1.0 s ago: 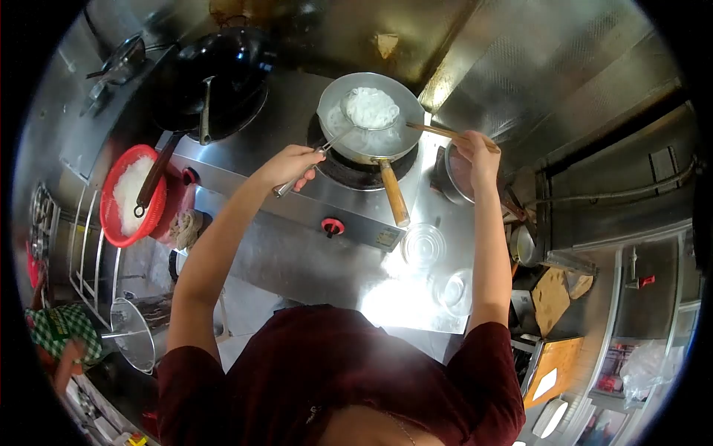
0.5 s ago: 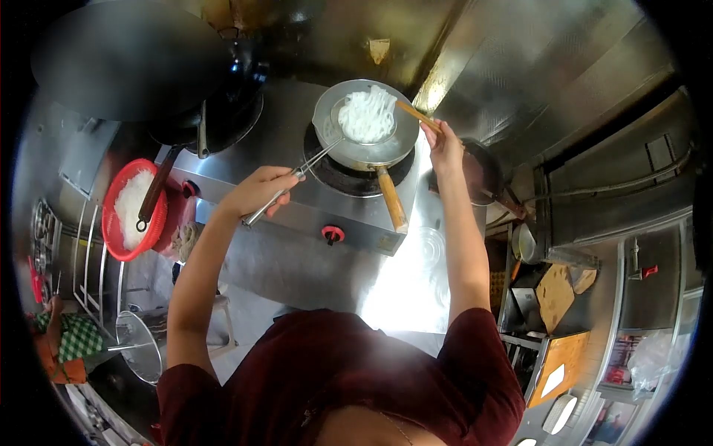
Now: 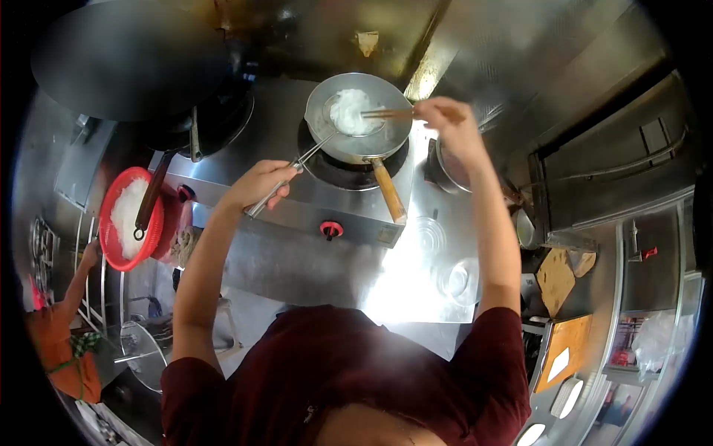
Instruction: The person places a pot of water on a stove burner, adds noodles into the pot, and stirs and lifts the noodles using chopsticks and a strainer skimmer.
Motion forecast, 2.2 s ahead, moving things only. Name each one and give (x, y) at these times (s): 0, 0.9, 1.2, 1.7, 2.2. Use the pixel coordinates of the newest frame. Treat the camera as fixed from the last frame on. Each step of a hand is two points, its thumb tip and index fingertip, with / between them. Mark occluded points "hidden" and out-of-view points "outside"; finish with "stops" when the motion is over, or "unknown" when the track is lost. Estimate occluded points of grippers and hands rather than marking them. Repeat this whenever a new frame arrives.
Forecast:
wooden chopsticks: (403, 114) (423, 91) (401, 113) (427, 115) (415, 79)
left hand: (295, 169)/(301, 174) (286, 169)/(295, 172) (286, 177)/(291, 183) (276, 168)/(286, 170) (274, 168)/(285, 168)
right hand: (424, 108)/(419, 107) (451, 94)/(441, 95) (430, 99)/(422, 102) (460, 107)/(452, 109) (446, 85)/(436, 84)

